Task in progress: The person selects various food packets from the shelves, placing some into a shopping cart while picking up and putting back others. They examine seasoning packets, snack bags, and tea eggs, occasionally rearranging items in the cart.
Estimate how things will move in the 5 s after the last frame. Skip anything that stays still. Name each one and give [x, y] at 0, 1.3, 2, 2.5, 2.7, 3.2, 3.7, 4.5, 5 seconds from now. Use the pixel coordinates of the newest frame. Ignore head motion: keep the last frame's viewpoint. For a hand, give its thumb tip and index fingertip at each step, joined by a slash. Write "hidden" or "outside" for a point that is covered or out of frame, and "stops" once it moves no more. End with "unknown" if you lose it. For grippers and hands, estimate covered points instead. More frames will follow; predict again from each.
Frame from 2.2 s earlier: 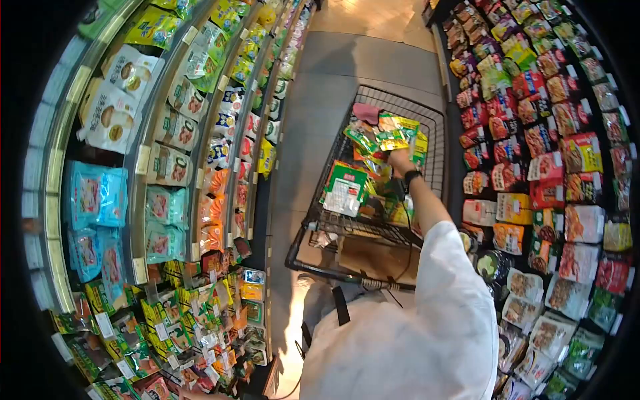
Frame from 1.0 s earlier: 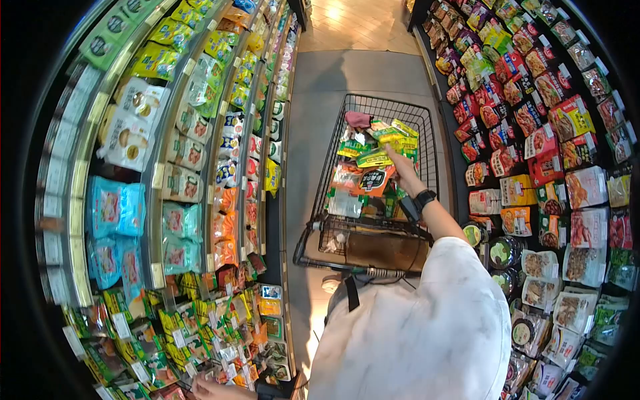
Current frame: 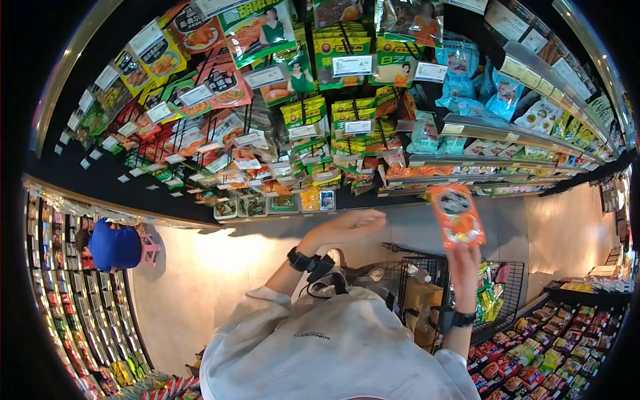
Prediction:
orange marinade seasoning packet: [456, 215] [345, 216] [178, 72] [177, 56] [175, 60] [176, 58] [177, 59] [181, 54] [191, 51]
left hand: [379, 223]/[384, 217] [327, 210]/[336, 206] [154, 59]/[156, 53] [151, 49]/[147, 42] [151, 50]/[146, 44] [149, 51]/[147, 44] [147, 51]/[147, 46] [154, 48]/[150, 43] [168, 34]/[155, 30]
right hand: [463, 248]/[466, 234] [369, 242]/[360, 242] [336, 199]/[328, 203] [359, 169]/[350, 174] [359, 161]/[351, 167] [361, 148]/[352, 155] [364, 152]/[355, 158] [363, 155]/[354, 161] [364, 159]/[355, 162]

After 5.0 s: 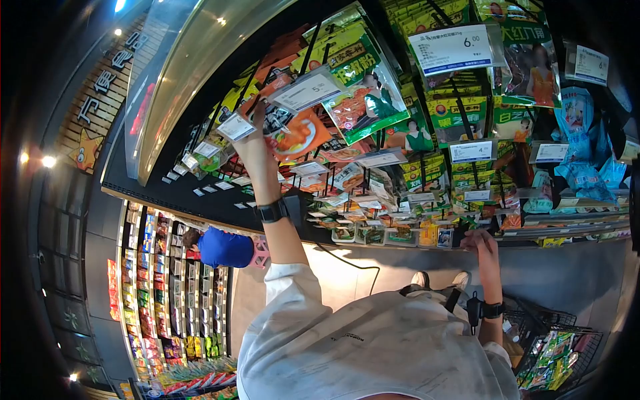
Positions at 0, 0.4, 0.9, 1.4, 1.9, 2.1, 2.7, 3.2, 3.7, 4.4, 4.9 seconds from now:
orange marinade seasoning packet: [291, 129] [294, 103] [290, 112] stops
red seasoning packet: hidden hidden hidden hidden hidden hidden hidden [551, 381] [575, 381] [408, 325] [313, 296]
left hand: [260, 108]/[243, 100] [268, 97]/[252, 97] [261, 126]/[250, 118] [260, 194]/[263, 183] [411, 301]/[414, 281] [460, 351]/[460, 328] [487, 379]/[490, 361] [459, 378]/[462, 364] [462, 329]/[464, 322] [394, 345]/[408, 326] [299, 290]/[303, 280]
right hand: [478, 233]/[469, 235] [482, 235]/[473, 237] [505, 268]/[495, 266] [546, 398]/[545, 390] unknown

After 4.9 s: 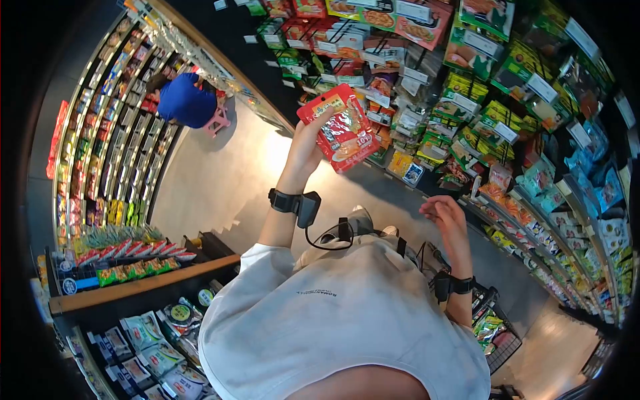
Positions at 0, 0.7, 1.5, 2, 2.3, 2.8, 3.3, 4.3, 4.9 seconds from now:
red seasoning packet: [339, 127] [289, 81] [309, 60] [310, 58] [316, 56] hidden hidden hidden hidden
left hand: [329, 110]/[334, 104] [286, 69]/[289, 68] [305, 51]/[306, 49] [306, 49]/[308, 46] [314, 51]/[313, 46] [311, 53]/[306, 48] [315, 68]/[320, 68] [531, 398]/[542, 393] [521, 322]/[561, 306]
right hand: [438, 204]/[430, 202] [392, 159]/[386, 158] [379, 173]/[373, 171] [370, 162]/[365, 162] [371, 161]/[366, 161] [380, 177]/[377, 173] [458, 326]/[465, 319] [450, 336]/[449, 337] [519, 321]/[523, 312]

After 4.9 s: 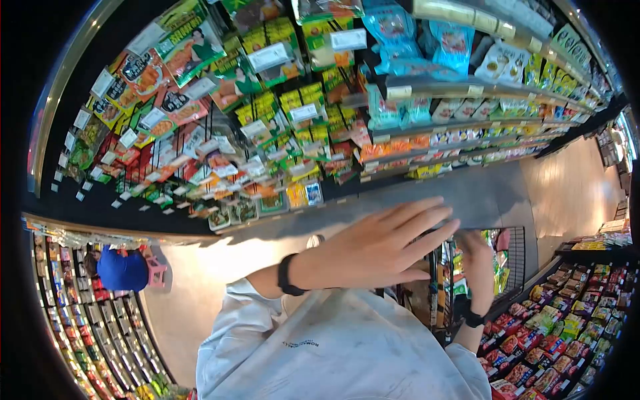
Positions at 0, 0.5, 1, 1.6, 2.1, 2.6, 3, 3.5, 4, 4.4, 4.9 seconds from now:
green and yellow seasoning packet: hidden [269, 121] [269, 88] [269, 81] [270, 78] [275, 78] hidden hidden hidden hidden hidden
left hand: [420, 277]/[455, 221] [257, 119]/[266, 116] [263, 86]/[269, 88] [264, 76]/[271, 82] [263, 75]/[271, 81] [267, 75]/[272, 86] [266, 72]/[259, 71] [415, 169]/[414, 178] [571, 317]/[574, 324] [575, 313]/[576, 312] [490, 382]/[510, 364]
right hand: [465, 245]/[461, 235] [346, 173]/[355, 153] [330, 202]/[336, 190] [326, 204]/[330, 196] [328, 209]/[333, 199] [332, 214]/[336, 203] [341, 221]/[346, 210] [497, 278]/[495, 275] [463, 273]/[463, 273] [464, 268]/[462, 269] [485, 285]/[483, 284]

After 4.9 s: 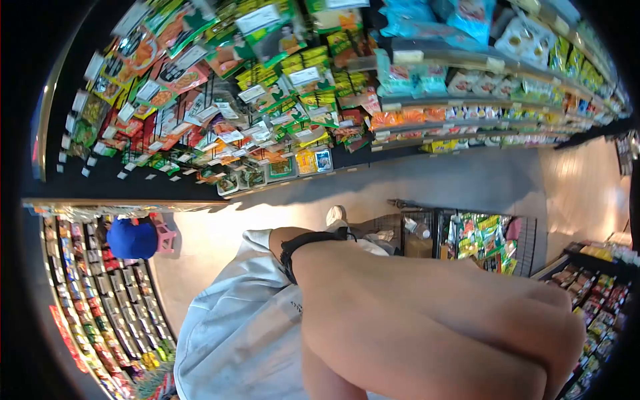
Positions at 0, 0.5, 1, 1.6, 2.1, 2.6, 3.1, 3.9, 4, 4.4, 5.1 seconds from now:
orange marinade seasoning packet: hidden [481, 221] [388, 227] [339, 241] [250, 200] [183, 166] [192, 177] [124, 100] [119, 88] [124, 62] [128, 63]
left hand: outside [202, 190]/[202, 137] outside outside [168, 212]/[159, 171] [168, 164]/[175, 160] [173, 170]/[183, 167] [105, 103]/[113, 92] [100, 86]/[107, 76] [109, 64]/[111, 58] [113, 62]/[117, 54]
right hand: [490, 273]/[488, 273] [487, 243]/[491, 238] [395, 257]/[391, 254] [343, 264]/[342, 260] [238, 217]/[241, 215] [195, 184]/[202, 181] [194, 189]/[202, 179] [198, 184]/[200, 181] [208, 188]/[208, 186] [222, 192]/[220, 189] [226, 189]/[224, 188]

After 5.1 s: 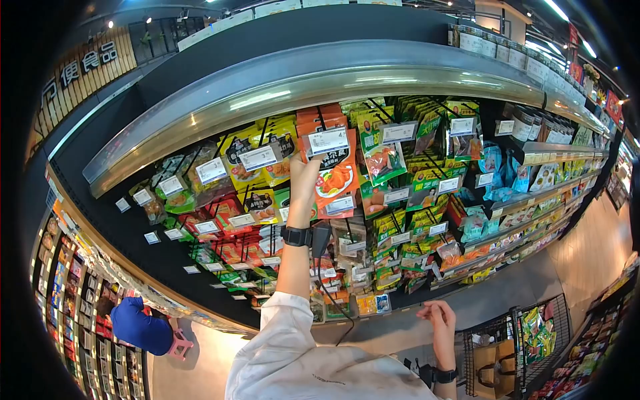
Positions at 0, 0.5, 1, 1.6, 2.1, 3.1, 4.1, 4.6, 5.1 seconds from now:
white and brown tea egg seasoning packet: hidden hidden hidden hidden hidden [544, 322] [545, 339] [536, 336] [535, 339]
green and yellow spice packet: hidden hidden hidden [549, 320] [509, 333] hidden hidden hidden hidden
left hand: [323, 151]/[323, 144] [314, 147]/[313, 145] [310, 157]/[306, 162] [450, 242]/[444, 245] [514, 257]/[500, 267] [454, 260]/[450, 267] [489, 273]/[485, 284] [497, 291]/[491, 301] [502, 288]/[495, 300]
right hand: [435, 304]/[426, 305] [430, 303]/[421, 304] [447, 315]/[441, 314] [580, 316]/[578, 314] [524, 340]/[520, 343] [551, 329]/[548, 330] [560, 337]/[559, 339] [559, 325]/[559, 325] [557, 331]/[555, 334]

